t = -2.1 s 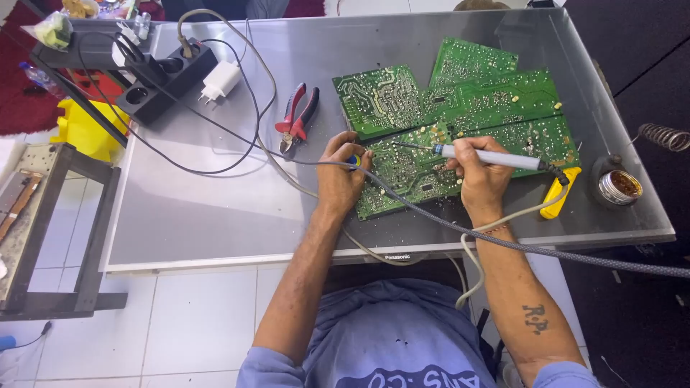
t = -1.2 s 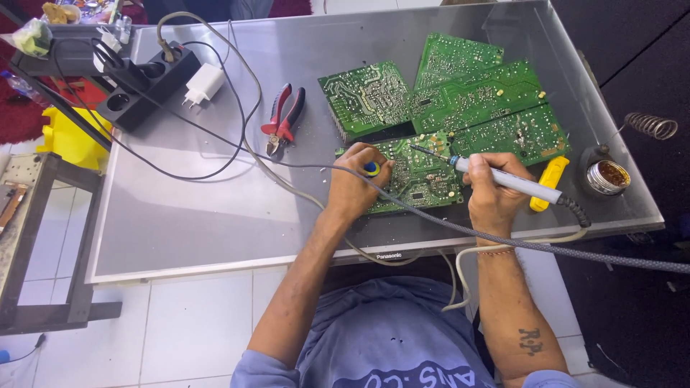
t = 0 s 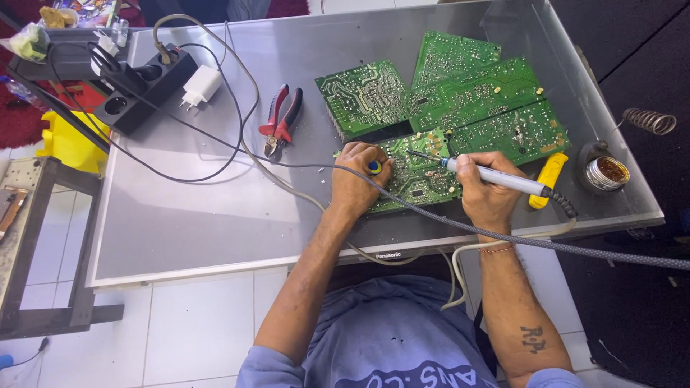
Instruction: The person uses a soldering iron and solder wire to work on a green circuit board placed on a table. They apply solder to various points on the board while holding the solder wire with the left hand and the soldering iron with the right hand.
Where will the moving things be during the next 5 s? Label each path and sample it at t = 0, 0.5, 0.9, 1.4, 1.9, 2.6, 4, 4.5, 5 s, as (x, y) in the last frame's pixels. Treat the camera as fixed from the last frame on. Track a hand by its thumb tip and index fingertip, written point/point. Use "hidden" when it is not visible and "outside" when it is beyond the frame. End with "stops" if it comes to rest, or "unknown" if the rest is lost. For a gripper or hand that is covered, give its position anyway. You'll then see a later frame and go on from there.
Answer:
left hand: (390, 164)/(384, 164) (390, 163)/(384, 164) (390, 163)/(385, 164) (390, 164)/(385, 164) (391, 164)/(385, 164) (391, 163)/(386, 163) (386, 150)/(380, 149) (392, 152)/(386, 154) (390, 154)/(385, 155)

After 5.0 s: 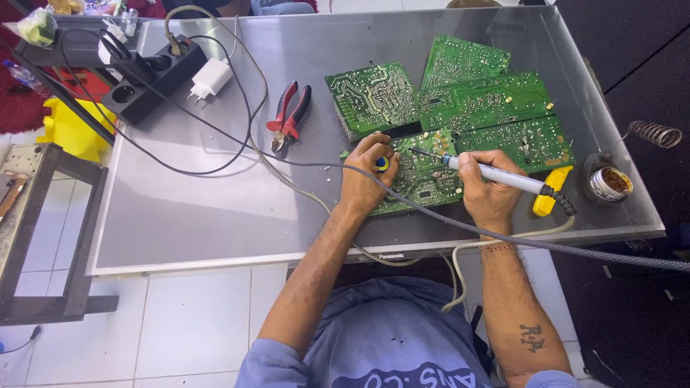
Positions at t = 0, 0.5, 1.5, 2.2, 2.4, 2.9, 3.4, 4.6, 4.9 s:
grey soldering iron: (486, 171) (487, 171) (486, 171) (487, 171) (487, 172) (487, 171) (502, 177) (496, 179) (496, 180)
right hand: (463, 153)/(463, 157) (464, 154)/(465, 158) (465, 154)/(466, 157) (465, 154)/(464, 158) (465, 154)/(465, 158) (465, 154)/(466, 158) (480, 157)/(478, 160) (473, 159)/(473, 162) (473, 160)/(473, 163)

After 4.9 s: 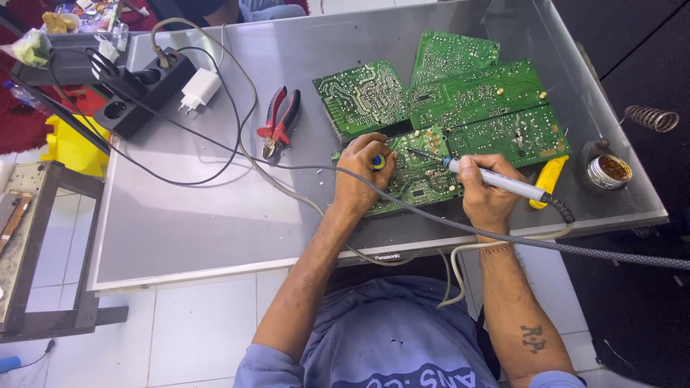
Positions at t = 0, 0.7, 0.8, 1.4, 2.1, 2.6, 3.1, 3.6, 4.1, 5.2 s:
grey soldering iron: (487, 176) (488, 175) (492, 172) (497, 171) (501, 184) (490, 182) (484, 179) stops
green circuit board: (400, 174) (400, 174) (401, 173) (401, 176) (398, 190) stops
right hand: (463, 156)/(464, 160) (463, 157)/(464, 160) (467, 153)/(468, 156) (472, 149)/(473, 152) (476, 161)/(477, 166) (464, 161)/(465, 165) (458, 161)/(461, 162) stops

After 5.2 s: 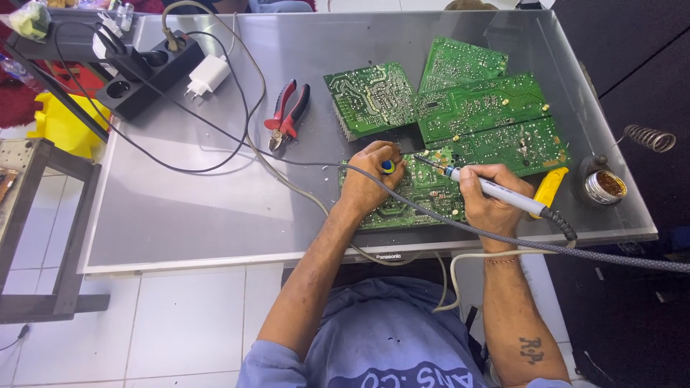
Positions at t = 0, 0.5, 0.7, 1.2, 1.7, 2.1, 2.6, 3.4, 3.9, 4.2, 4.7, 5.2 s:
grey soldering iron: (488, 188) (489, 188) (488, 188) (490, 188) (490, 188) (508, 198) (513, 208) (538, 208) (526, 177) (521, 171) (520, 174) (515, 175)
blue and yellow solder wire spool: (387, 166) (387, 166) (387, 165) (387, 166) (387, 166) (387, 167) (385, 165) (381, 163) (379, 163) (382, 180) stops
left hand: (405, 166)/(398, 166) (405, 164)/(397, 164) (404, 164)/(398, 165) (404, 165)/(398, 164) (404, 164)/(397, 165) (404, 165)/(397, 165) (403, 160)/(398, 160) (397, 154)/(392, 156) (397, 154)/(389, 158) (396, 180)/(395, 183) stops
right hand: (467, 168)/(468, 170) (465, 168)/(468, 171) (466, 167)/(469, 171) (468, 167)/(469, 170) (468, 168)/(469, 171) (486, 175)/(484, 181) (488, 191)/(492, 188) (513, 194)/(515, 197) (500, 163)/(504, 176) (496, 158)/(499, 170) (495, 163)/(498, 173) (489, 163)/(491, 172)

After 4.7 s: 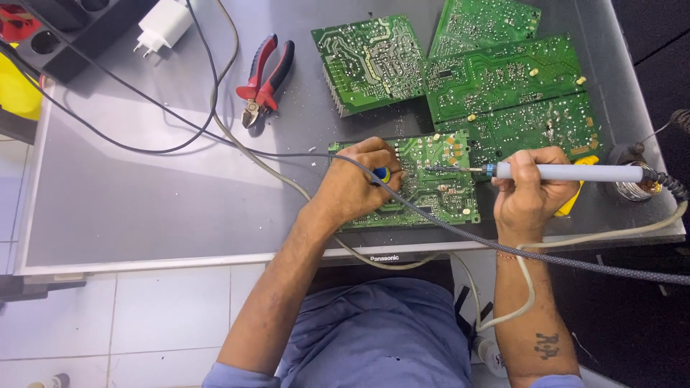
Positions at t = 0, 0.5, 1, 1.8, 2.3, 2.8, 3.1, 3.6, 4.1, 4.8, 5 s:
left hand: (398, 174)/(396, 177) (402, 176)/(397, 177) (403, 174)/(401, 176) (406, 172)/(406, 172) (407, 173)/(407, 173) (410, 173)/(407, 172) (409, 172)/(408, 172) (411, 172)/(409, 171) (411, 172)/(408, 171) (411, 171)/(409, 169) (408, 174)/(404, 173)

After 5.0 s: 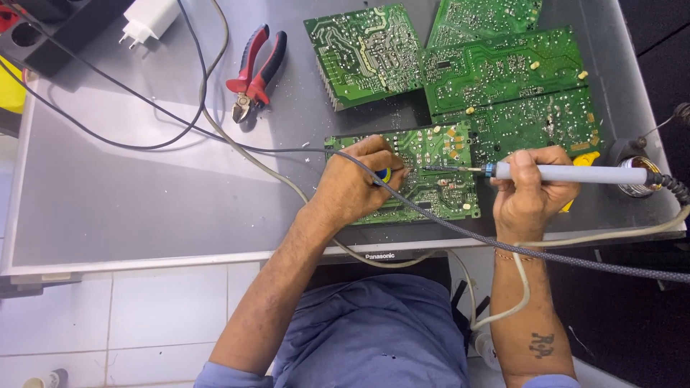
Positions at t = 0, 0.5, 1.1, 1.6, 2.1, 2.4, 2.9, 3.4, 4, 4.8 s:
grey soldering iron: (551, 172) (543, 173) (543, 174) (543, 174) (544, 174) (545, 174) (557, 174) (583, 199) (561, 284) (586, 296)
blue and yellow solder wire spool: (382, 176) (384, 181) (385, 182) (384, 182) (385, 182) (383, 178) (369, 169) (332, 253) (443, 280) (433, 309)
left hand: (404, 170)/(400, 170) (403, 173)/(401, 172) (405, 174)/(399, 174) (406, 174)/(401, 173) (402, 174)/(402, 173) (401, 169)/(399, 170) (398, 162)/(392, 164) (371, 250)/(357, 259) (486, 285)/(475, 288) (449, 315)/(450, 305)
right hand: (522, 155)/(521, 166) (514, 156)/(515, 167) (513, 156)/(515, 168) (513, 155)/(514, 169) (513, 156)/(516, 169) (512, 156)/(515, 167) (527, 156)/(528, 167) (579, 187)/(563, 176) (503, 294)/(550, 266) (524, 281)/(576, 269)

